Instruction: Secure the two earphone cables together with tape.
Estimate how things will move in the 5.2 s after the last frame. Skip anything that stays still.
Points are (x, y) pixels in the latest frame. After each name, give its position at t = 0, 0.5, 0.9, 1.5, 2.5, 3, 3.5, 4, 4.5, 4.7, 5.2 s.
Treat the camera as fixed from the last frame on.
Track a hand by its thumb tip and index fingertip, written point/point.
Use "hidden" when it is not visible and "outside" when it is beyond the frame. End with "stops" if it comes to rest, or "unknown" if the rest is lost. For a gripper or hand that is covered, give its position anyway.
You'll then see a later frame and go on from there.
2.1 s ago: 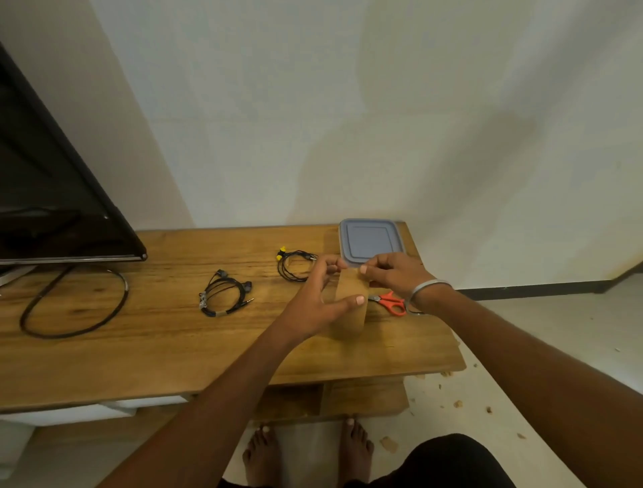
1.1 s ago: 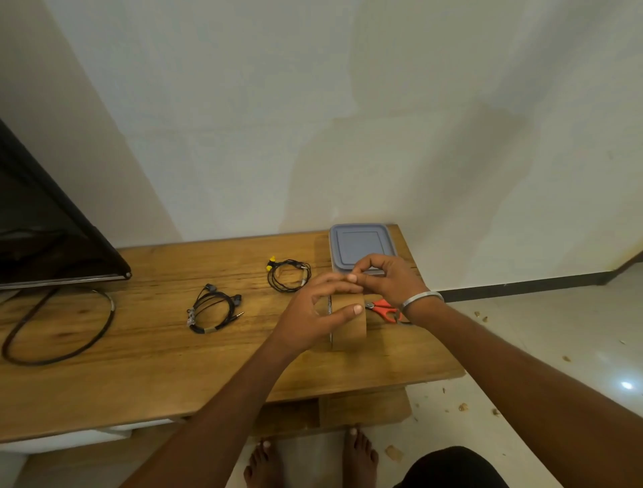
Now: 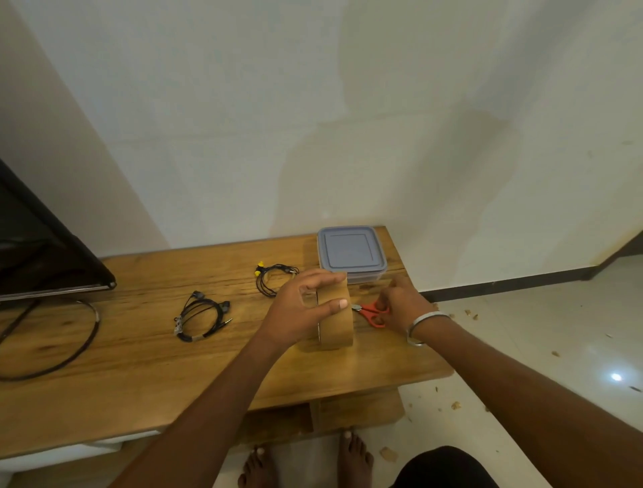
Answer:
orange-handled scissors: (370, 313) (381, 302) (388, 300) (372, 285) (370, 280) (368, 277) (365, 277) (361, 278) (347, 281) (356, 282) (394, 318)
left hand: (345, 300)/(344, 274) (344, 296)/(345, 268) (345, 294)/(345, 264) (346, 292)/(347, 263) (345, 290)/(347, 263) (344, 292)/(346, 264) (345, 292)/(347, 264) (344, 294)/(346, 265) (345, 295)/(345, 256) (344, 294)/(343, 254) (332, 284)/(340, 253)
right hand: (375, 314)/(380, 305) (391, 312)/(394, 312) (388, 322)/(399, 315) (378, 301)/(385, 291) (382, 291)/(387, 284) (382, 282)/(388, 280) (379, 284)/(382, 280) (375, 288)/(380, 283) (357, 290)/(363, 285) (372, 290)/(370, 284) (409, 316)/(409, 308)

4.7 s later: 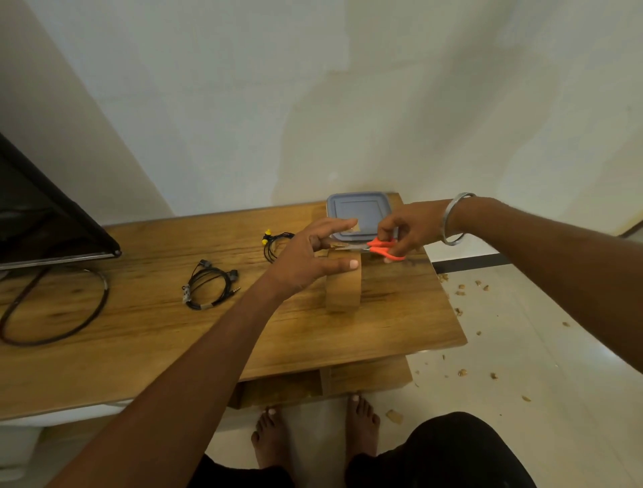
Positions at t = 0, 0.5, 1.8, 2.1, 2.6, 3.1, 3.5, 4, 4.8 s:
brown tape roll: (344, 281) (343, 280) (336, 278) (354, 282) (368, 288) stops
orange-handled scissors: (373, 248) (411, 288) hidden (408, 286) stops
small piece of brown tape: (354, 226) (348, 226) (334, 215) (324, 230) (300, 247) (289, 252) (286, 255) (295, 253) (332, 241)
left hand: (356, 262)/(356, 220) (344, 252)/(352, 220) (331, 245)/(336, 211) (325, 260)/(328, 227) (305, 280)/(302, 242) (289, 283)/(282, 230) (281, 286)/(274, 230) (276, 284)/(274, 234) (283, 259)/(287, 247)
right hand: (386, 258)/(383, 252) (422, 286)/(422, 277) (355, 258)/(350, 249) (362, 256)/(356, 248) (370, 258)/(364, 250) (319, 233)/(318, 232) (292, 248)/(294, 245) (301, 249)/(302, 248) (343, 234)/(343, 233)

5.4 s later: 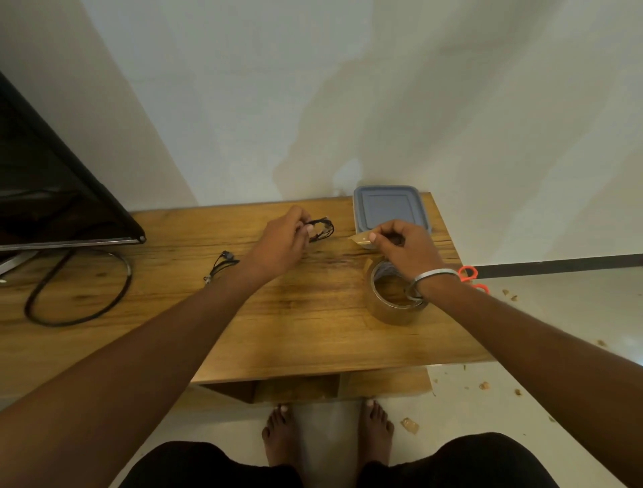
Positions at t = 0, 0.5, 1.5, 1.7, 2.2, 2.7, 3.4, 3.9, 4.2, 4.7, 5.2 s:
small piece of brown tape: (361, 239) (339, 237) (328, 252) (328, 255) (331, 254) (329, 244) (328, 249) (325, 253) (324, 256) (322, 260) (310, 265)
coiled earphones with yellow tips: (316, 229) (312, 261) (313, 289) (312, 292) (314, 293) (312, 285) (300, 287) (301, 292) (303, 295) (302, 300) (296, 305)
left hand: (309, 225)/(309, 225) (310, 228)/(316, 233) (320, 242)/(326, 251) (320, 242)/(329, 254) (330, 263)/(330, 256) (325, 252)/(325, 238) (315, 250)/(313, 243) (317, 256)/(308, 250) (314, 258)/(309, 254) (310, 257)/(309, 257) (304, 265)/(305, 266)
right hand: (371, 233)/(372, 231) (347, 230)/(352, 229) (328, 246)/(336, 243) (329, 248)/(336, 243) (331, 252)/(337, 247) (330, 247)/(332, 247) (321, 255)/(341, 241) (319, 262)/(322, 249) (321, 263)/(323, 253) (314, 277)/(324, 258) (314, 263)/(319, 271)

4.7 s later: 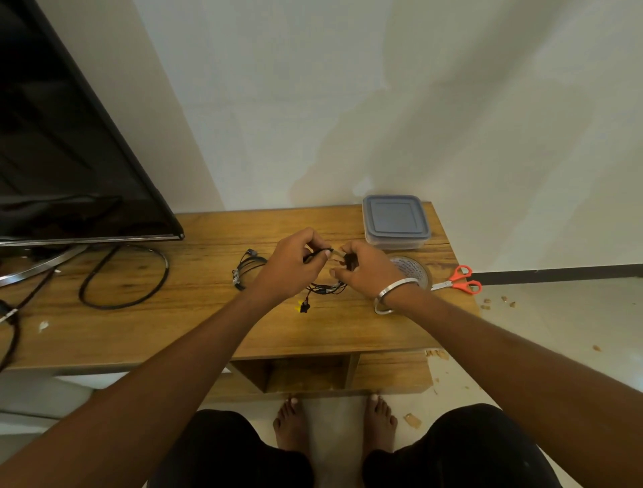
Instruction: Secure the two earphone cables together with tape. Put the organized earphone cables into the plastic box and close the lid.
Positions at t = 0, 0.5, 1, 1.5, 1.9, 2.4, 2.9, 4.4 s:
small piece of brown tape: (337, 256) (326, 259) (312, 267) (295, 284) (282, 289) (265, 295) hidden hidden
coiled earphones with yellow tips: (327, 276) (323, 278) (302, 287) (277, 299) (292, 296) stops
clear plastic box: (396, 229) (396, 229) (396, 229) (396, 229) (396, 229) (392, 229) (344, 248) (324, 251)
blue-grey box lid: (396, 216) (396, 216) (396, 216) (396, 216) (396, 216) (392, 217) (344, 236) (384, 201)
left hand: (328, 251)/(326, 251) (322, 257)/(323, 258) (305, 265)/(307, 264) (282, 281)/(288, 275) (315, 253)/(328, 244) (362, 238)/(357, 232) (315, 267)/(314, 260) (292, 277)/(297, 277)
right hand: (330, 268)/(338, 253) (330, 256)/(335, 263) (314, 260)/(316, 275) (300, 272)/(299, 282) (349, 231)/(344, 235) (417, 230)/(426, 218) (368, 248)/(377, 236) (412, 198)/(415, 194)

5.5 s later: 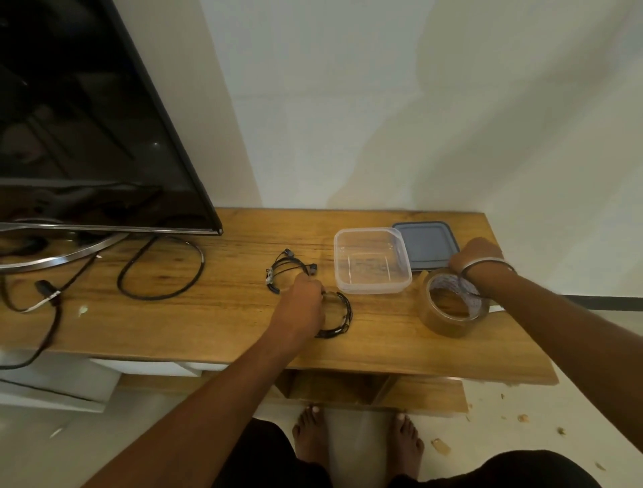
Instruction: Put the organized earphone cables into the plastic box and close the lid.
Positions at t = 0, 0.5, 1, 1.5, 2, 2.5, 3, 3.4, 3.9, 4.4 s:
small piece of brown tape: hidden (282, 278) (227, 273) (231, 254) (294, 229) (321, 229) (363, 235) (360, 245) (357, 258) (354, 271)
coiled earphones with yellow tips: (333, 314) (282, 298) (218, 294) (232, 277) (305, 249) (333, 248) (377, 250) (377, 260) (371, 262) (371, 262)
coiled black earphones: (288, 273) (288, 273) (282, 278) (288, 255) (387, 208) (363, 261) (372, 268) stops
blue-grey box lid: (427, 246) (427, 246) (427, 246) (427, 246) (427, 246) (427, 246) (427, 246) (427, 246) (428, 239) (442, 240)
left hand: (315, 298)/(320, 291) (274, 273)/(278, 267) (211, 274)/(219, 269) (218, 257)/(224, 252) (283, 227)/(292, 227) (314, 226)/(317, 223) (357, 234)/(360, 231) (358, 254)/(357, 248) (355, 235)/(358, 231) (337, 249)/(333, 233)
right hand: (459, 258)/(462, 267) (334, 248)/(320, 241) (277, 299)/(282, 285) (297, 242)/(295, 234) (415, 191)/(410, 186) (385, 249)/(382, 249) (435, 237)/(424, 232) (432, 254)/(428, 250) (407, 272)/(415, 268) (409, 258)/(421, 260)

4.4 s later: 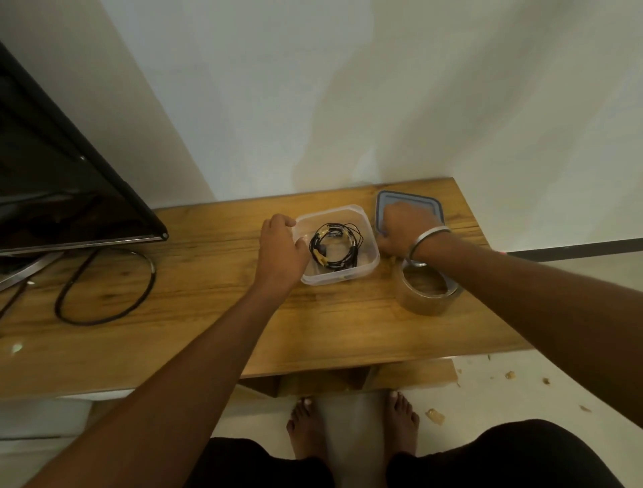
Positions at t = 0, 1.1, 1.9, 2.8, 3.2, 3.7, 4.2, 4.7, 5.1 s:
brown tape roll: (427, 285) (427, 285) (427, 285) (427, 285) (427, 285) (427, 285) (428, 278) (356, 256) (342, 259)
orange-handled scissors: (492, 269) (492, 269) (492, 269) (492, 269) (492, 269) (492, 269) (437, 279) (391, 286) (397, 315)
clear plastic box: (336, 246) (339, 250) (336, 253) (339, 249) (377, 217) (407, 205) stops
blue-grey box lid: (409, 213) (339, 231) (334, 237) (338, 235) (376, 204) (408, 194) stops
left hand: (299, 237)/(293, 220) (306, 255)/(299, 248) (311, 248)/(306, 249) (320, 249)/(300, 222) (353, 225)/(339, 203) (383, 213)/(350, 198) (414, 273)/(392, 260) (340, 255)/(325, 248) (328, 255)/(312, 249)
right hand: (378, 237)/(391, 237) (372, 237)/(385, 226) (376, 243)/(378, 240) (377, 236)/(376, 226) (412, 210)/(412, 188) (449, 199)/(449, 193) (459, 272)/(461, 260) (389, 283)/(388, 280) (392, 240)/(390, 256)

